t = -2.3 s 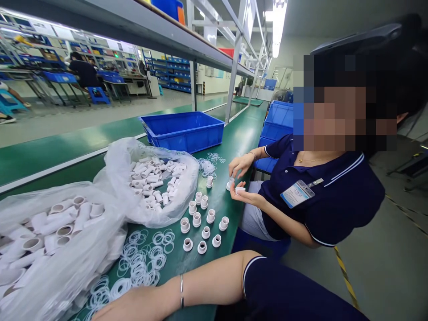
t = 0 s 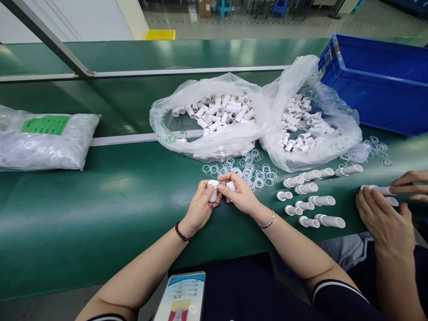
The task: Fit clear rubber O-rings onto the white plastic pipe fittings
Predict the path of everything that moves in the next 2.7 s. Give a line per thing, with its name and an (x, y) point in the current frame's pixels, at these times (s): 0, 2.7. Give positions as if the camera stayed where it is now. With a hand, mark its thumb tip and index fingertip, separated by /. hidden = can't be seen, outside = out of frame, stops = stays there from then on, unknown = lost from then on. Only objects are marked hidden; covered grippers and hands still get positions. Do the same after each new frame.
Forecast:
white plastic pipe fitting: (213, 190) (204, 182)
left hand: (212, 183)/(215, 187) (210, 182)/(208, 178)
right hand: (218, 185)/(219, 182) (222, 188)/(228, 166)

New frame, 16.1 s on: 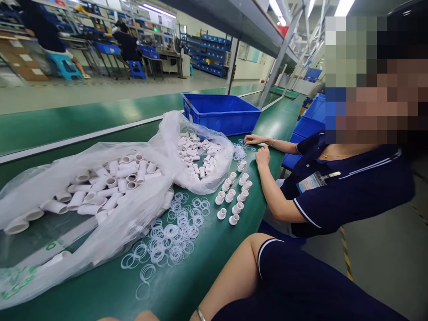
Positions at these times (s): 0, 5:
right hand: (271, 147)/(268, 147) (261, 142)/(262, 146)

